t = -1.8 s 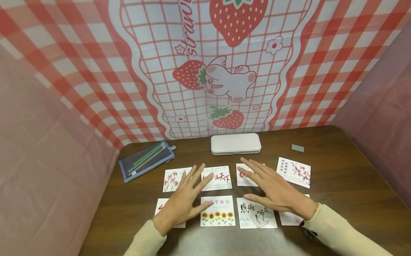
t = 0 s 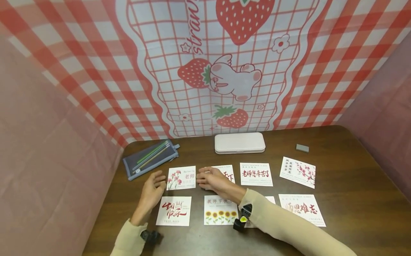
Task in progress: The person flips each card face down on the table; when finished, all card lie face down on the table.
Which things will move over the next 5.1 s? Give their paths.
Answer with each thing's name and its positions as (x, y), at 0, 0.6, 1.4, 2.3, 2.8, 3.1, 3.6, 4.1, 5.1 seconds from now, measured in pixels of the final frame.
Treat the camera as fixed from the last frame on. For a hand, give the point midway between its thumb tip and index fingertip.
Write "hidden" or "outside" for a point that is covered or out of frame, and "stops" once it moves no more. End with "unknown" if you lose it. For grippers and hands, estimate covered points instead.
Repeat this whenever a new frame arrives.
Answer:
left hand: (163, 177) (166, 178) (180, 178) (180, 170) (169, 171) (168, 174) (169, 179) (169, 181) (172, 179)
right hand: (199, 173) (198, 173) (195, 174) (188, 172) (193, 172) (195, 172) (193, 174) (193, 174) (202, 169)

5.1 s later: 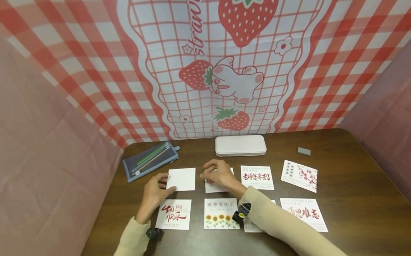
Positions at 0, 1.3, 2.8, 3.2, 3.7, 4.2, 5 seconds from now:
card with red 桃李满天下 calligraphy: (220, 180) (220, 180) (220, 179) (221, 179) (219, 176) (221, 171) (222, 171)
left hand: (172, 181) (209, 175) (212, 179) (218, 182) (219, 176) (222, 174) (215, 168)
right hand: (202, 172) (235, 172) (236, 177) (237, 175) (232, 170) (227, 173) (224, 170)

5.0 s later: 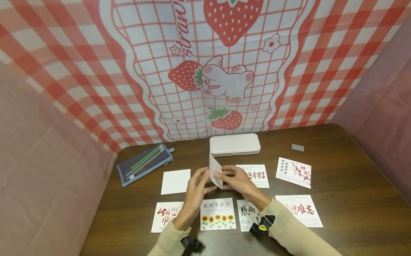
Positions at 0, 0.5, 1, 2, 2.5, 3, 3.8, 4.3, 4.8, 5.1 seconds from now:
left hand: (209, 169) (202, 170) (198, 177) (201, 178) (200, 177) (217, 174) (241, 176) stops
right hand: (218, 170) (225, 169) (227, 170) (224, 173) (227, 169) (243, 168) (267, 168) stops

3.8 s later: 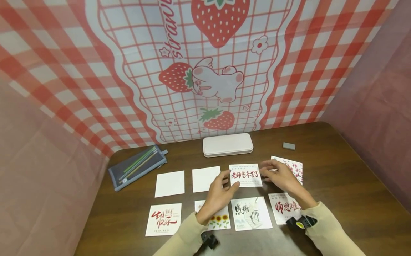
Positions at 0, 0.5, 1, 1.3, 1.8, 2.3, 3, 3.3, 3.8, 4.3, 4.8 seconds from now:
left hand: (234, 176) (236, 174) (237, 175) (237, 175) (240, 174) (245, 171) (243, 168) (237, 168) (229, 171) (230, 175) (231, 176)
right hand: (259, 167) (260, 169) (258, 169) (259, 169) (261, 165) (254, 166) (248, 167) (249, 167) (253, 169) stops

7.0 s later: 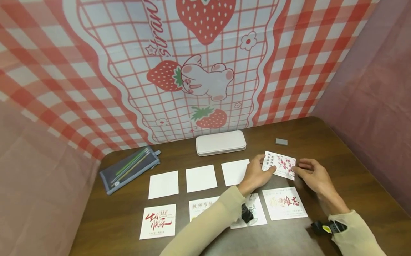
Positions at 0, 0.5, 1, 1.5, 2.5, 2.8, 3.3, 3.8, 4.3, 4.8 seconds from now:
card with plum blossom branches: (279, 165) (278, 165) (278, 165) (278, 166) (277, 164) (279, 162) (280, 155) (278, 158) (279, 159) (277, 166)
left hand: (269, 160) (268, 161) (267, 162) (273, 165) (274, 164) (275, 162) (280, 158) (275, 155) (266, 158) (263, 167)
right hand: (296, 164) (292, 163) (293, 162) (297, 159) (294, 159) (293, 156) (280, 161) (280, 160) (287, 159) (287, 163)

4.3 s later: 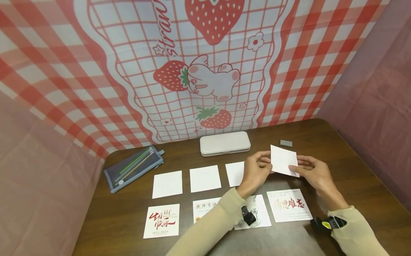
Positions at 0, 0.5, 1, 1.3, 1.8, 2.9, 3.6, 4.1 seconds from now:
card with plum blossom branches: (284, 161) (282, 167) (281, 168) stops
left hand: (271, 159) (268, 169) (267, 170) (268, 169) (253, 164) (178, 190) (155, 205) (153, 211)
right hand: (292, 160) (292, 164) (290, 165) (289, 165) (288, 162) (213, 194) (181, 215) (179, 214)

